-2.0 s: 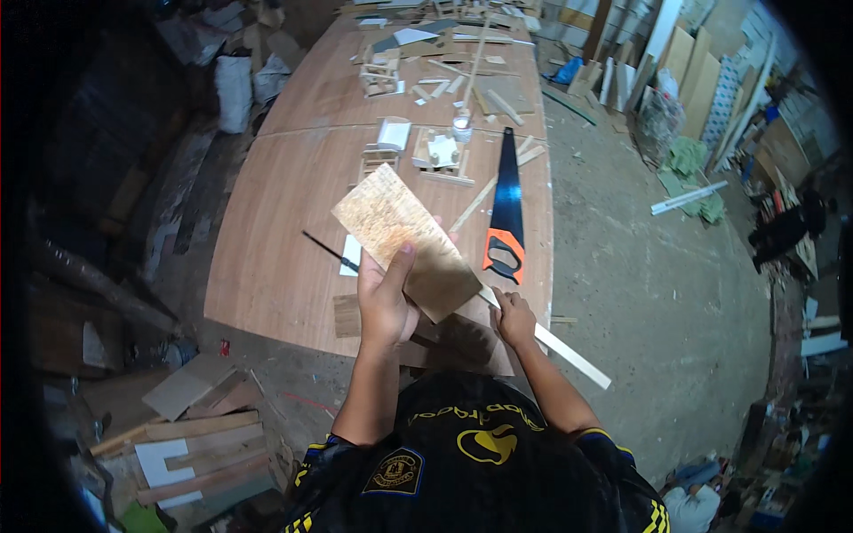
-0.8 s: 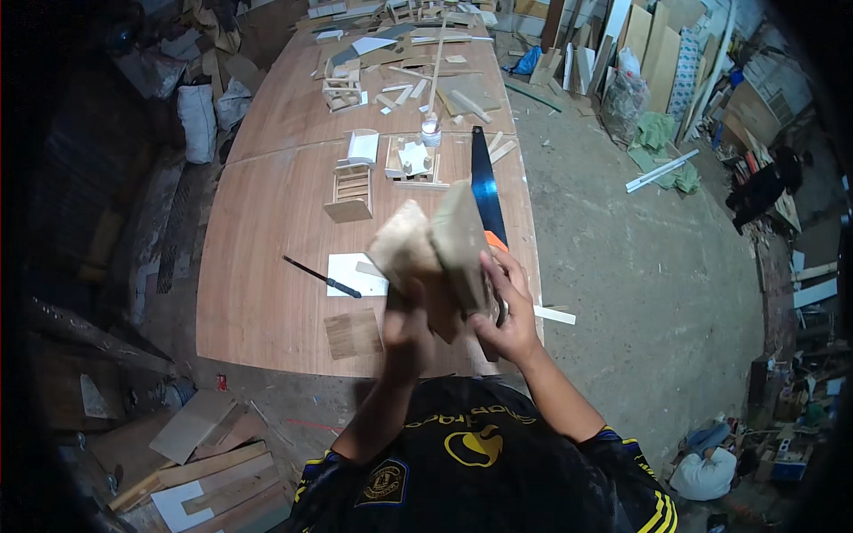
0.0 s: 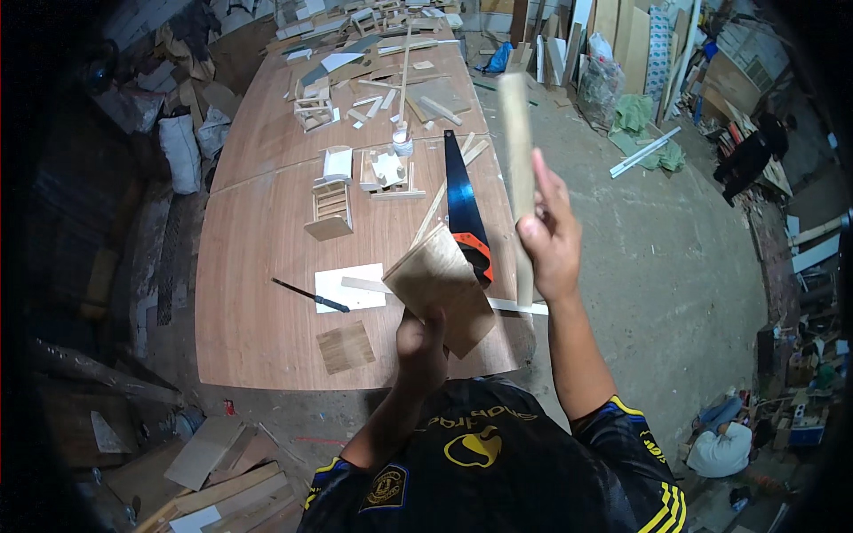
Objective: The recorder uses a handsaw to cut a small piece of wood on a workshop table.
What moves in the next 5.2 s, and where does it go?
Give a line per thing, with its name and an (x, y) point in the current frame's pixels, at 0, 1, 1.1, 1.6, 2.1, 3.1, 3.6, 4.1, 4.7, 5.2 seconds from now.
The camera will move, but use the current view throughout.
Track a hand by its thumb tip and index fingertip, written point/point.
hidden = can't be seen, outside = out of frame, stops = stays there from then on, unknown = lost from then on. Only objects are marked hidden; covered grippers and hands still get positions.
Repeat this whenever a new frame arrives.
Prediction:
rectangular plywood panel: (440, 286) (459, 294) (447, 287) (396, 260) (419, 295) (356, 319) (344, 307) (311, 280) (299, 292) (296, 299)
long pale wood strip: (501, 304) (501, 304) (501, 304) (501, 304) (501, 304) (456, 306) (426, 264) (437, 299) (436, 314) (421, 331)
brown sanding block: (518, 180) (532, 165) (590, 161) (456, 262) (504, 224) (427, 365) stops
left hand: (431, 306)/(438, 282) (454, 310)/(460, 286) (445, 301)/(451, 277) (417, 290)/(426, 264) (409, 301)/(422, 278) (367, 315)/(337, 300) (340, 302)/(314, 291) (313, 273)/(311, 248) (311, 293)/(321, 269) (311, 304)/(317, 275)
right hand: (512, 224)/(527, 159) (486, 220)/(515, 158) (525, 192)/(558, 136) (455, 326)/(462, 268) (493, 242)/(513, 194) (492, 315)/(488, 300) (505, 329)/(501, 320) (542, 353)/(540, 337) (550, 356)/(545, 337) (556, 355)/(552, 336)

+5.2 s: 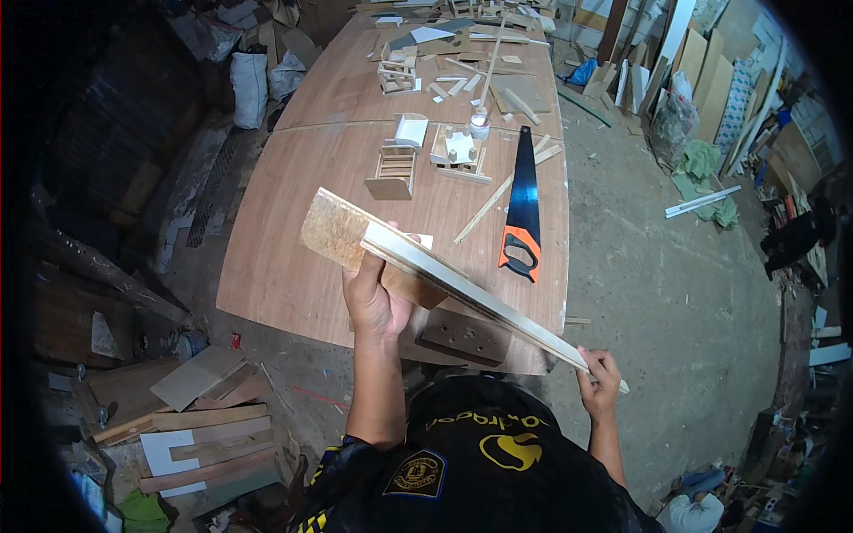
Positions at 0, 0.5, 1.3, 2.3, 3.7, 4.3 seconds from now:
rectangular plywood panel: (352, 240) (353, 240) (350, 244) (329, 250) (395, 277) (368, 301)
long pale wood strip: (480, 298) (482, 298) (477, 299) (476, 309) (488, 326) (469, 365)
left hand: (366, 248)/(378, 223) (366, 253)/(378, 220) (356, 251)/(377, 224) (333, 274)/(360, 233) (412, 274)/(418, 260) (362, 355)/(370, 283)
right hand: (580, 369)/(581, 348) (585, 368)/(586, 349) (586, 369)/(585, 349) (588, 368)/(589, 347) (508, 364)/(502, 323) (475, 397)/(478, 338)

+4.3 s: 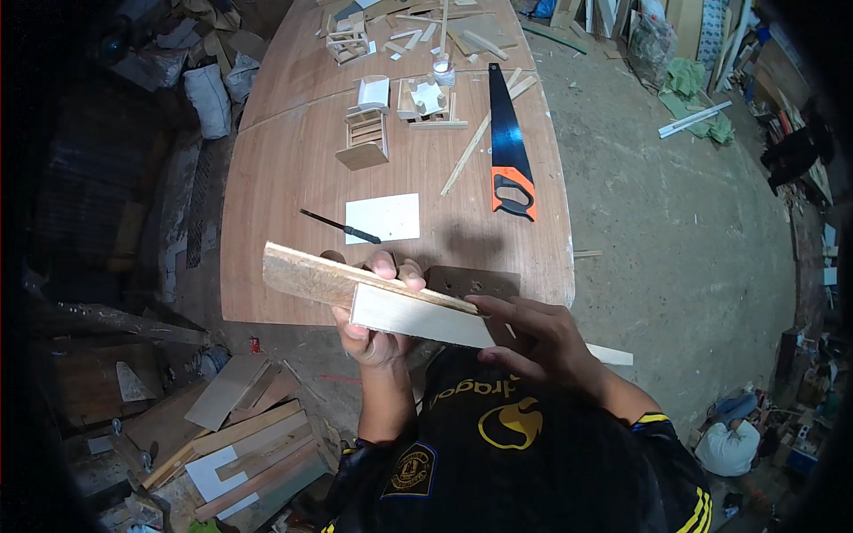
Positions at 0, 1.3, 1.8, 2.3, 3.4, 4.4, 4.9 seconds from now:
rectangular plywood panel: (340, 280) (377, 248) (415, 223) (425, 216) (407, 216) (388, 222) (386, 225)
long pale wood strip: (467, 328) (488, 289) (505, 271) (509, 266) (501, 264) (484, 260) (483, 271)
left hand: (344, 341)/(339, 260) (427, 277)/(430, 231) (454, 233)/(447, 205) (443, 216)/(459, 203) (426, 221)/(452, 205) (404, 222)/(421, 204) (400, 248)/(407, 210)
right hand: (482, 361)/(472, 296) (512, 318)/(504, 281) (520, 291)/(510, 261) (521, 281)/(509, 257) (516, 287)/(505, 259) (500, 287)/(493, 257) (497, 297)/(486, 265)

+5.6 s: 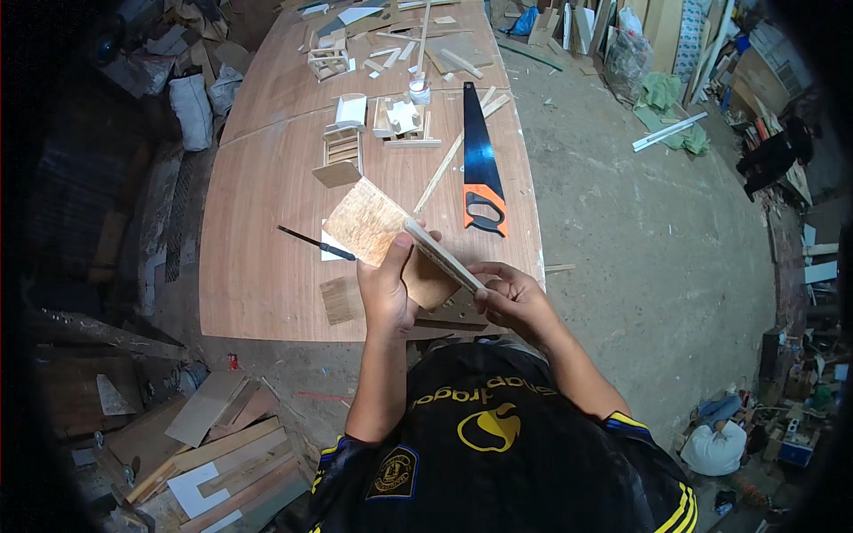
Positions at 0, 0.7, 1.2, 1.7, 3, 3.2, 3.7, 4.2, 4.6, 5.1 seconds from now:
rectangular plywood panel: (385, 236) (354, 247) (352, 254) (354, 254) (358, 256) (365, 254) (387, 243) (393, 237) (396, 232) (395, 229)
long pale wood strip: (462, 273) (454, 296) (455, 302) (458, 304) (455, 299) (457, 291) (465, 284) (470, 280) (471, 276) (472, 273)
left hand: (402, 234)/(406, 223) (359, 264)/(372, 232) (348, 274)/(373, 236) (353, 275)/(373, 235) (365, 273)/(380, 237) (376, 264)/(384, 234) (409, 244)/(414, 232) (417, 240)/(421, 227) (416, 234)/(421, 223) (418, 233)/(422, 220)
right hand: (474, 294)/(468, 270) (465, 318)/(458, 281) (466, 326)/(459, 286) (468, 330)/(463, 288) (467, 325)/(462, 289) (469, 317)/(463, 286) (478, 303)/(468, 280) (484, 299)/(475, 277) (485, 295)/(476, 274) (488, 293)/(478, 271)

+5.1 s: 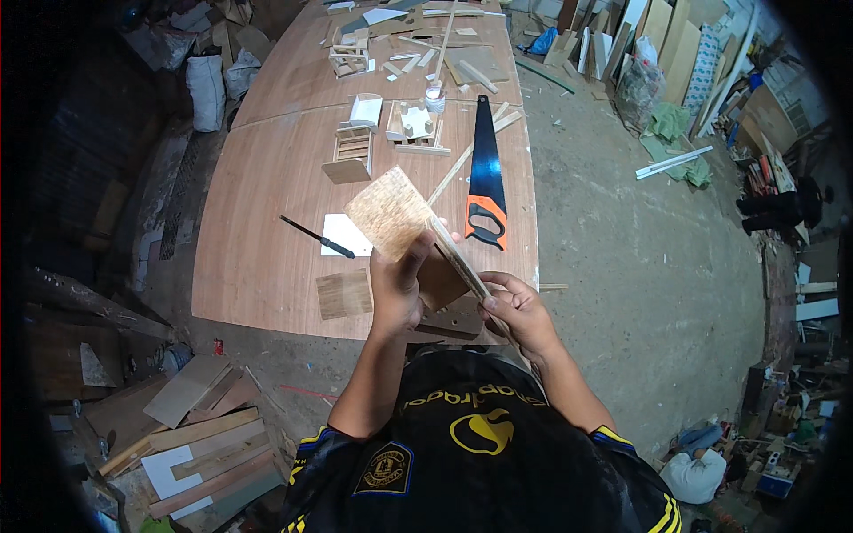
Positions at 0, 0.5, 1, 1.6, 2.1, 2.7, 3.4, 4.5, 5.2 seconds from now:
rectangular plywood panel: (403, 228) (404, 229) (402, 229) (378, 236) (380, 243) (378, 254) (379, 260) (393, 268) (412, 252)
long pale wood strip: (472, 278) (475, 279) (474, 279) (464, 297) (469, 314) (471, 323) (473, 325) (596, 350) (620, 343)
left hand: (426, 234)/(429, 222) (425, 237)/(436, 228) (421, 235)/(433, 226) (369, 264)/(384, 225) (347, 279)/(391, 238) (343, 293)/(386, 243) (345, 300)/(384, 244) (383, 258)/(381, 256) (403, 257)/(399, 252)
right hand: (485, 300)/(477, 278) (485, 302)/(479, 280) (485, 304)/(480, 282) (473, 325)/(471, 289) (474, 338)/(475, 295) (471, 349)/(484, 312) (471, 352)/(481, 313) (532, 307)/(546, 288) (567, 306)/(577, 291)

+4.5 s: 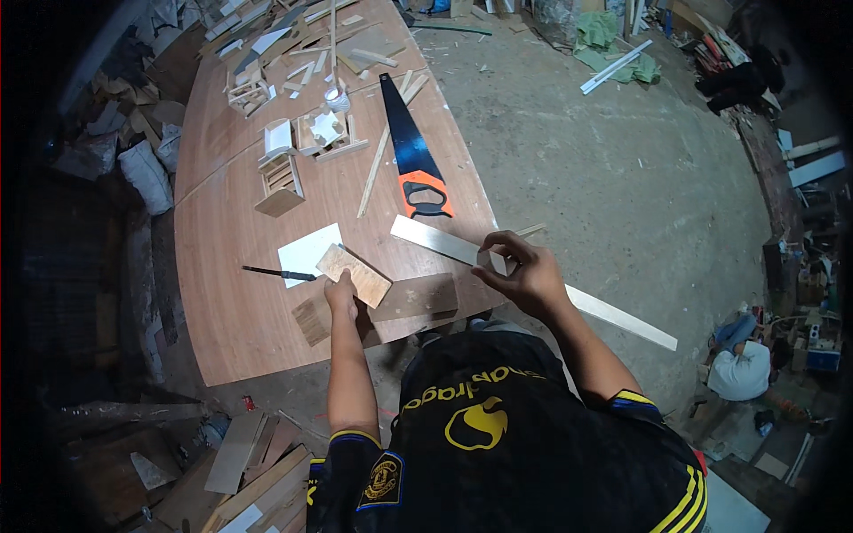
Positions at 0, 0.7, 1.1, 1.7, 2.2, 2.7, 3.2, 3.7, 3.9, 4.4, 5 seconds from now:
rectangular plywood panel: (355, 274) (366, 253) stops
long pale wood strip: (566, 294) (601, 274) (615, 283) (613, 297) (590, 283) (495, 109) (508, 95) (611, 125) (619, 119) (674, 173) (687, 169)
left hand: (345, 267)/(344, 266) (362, 260)/(358, 256) (408, 237)/(405, 232) (428, 213)/(400, 221) (443, 219)/(434, 216) (475, 192)/(471, 182) (502, 162)/(490, 140) (606, 178)/(576, 115) (614, 179)/(592, 117) (639, 210)/(621, 155) (655, 209)/(646, 158)
right hand: (479, 272)/(490, 246) (527, 255)/(534, 234) (545, 257)/(554, 243) (556, 261)/(566, 252) (529, 242)/(543, 229) (498, 139)/(515, 123) (535, 141)/(542, 108) (634, 146)/(582, 90) (646, 142)/(596, 78) (705, 196)/(651, 133) (710, 171)/(662, 138)

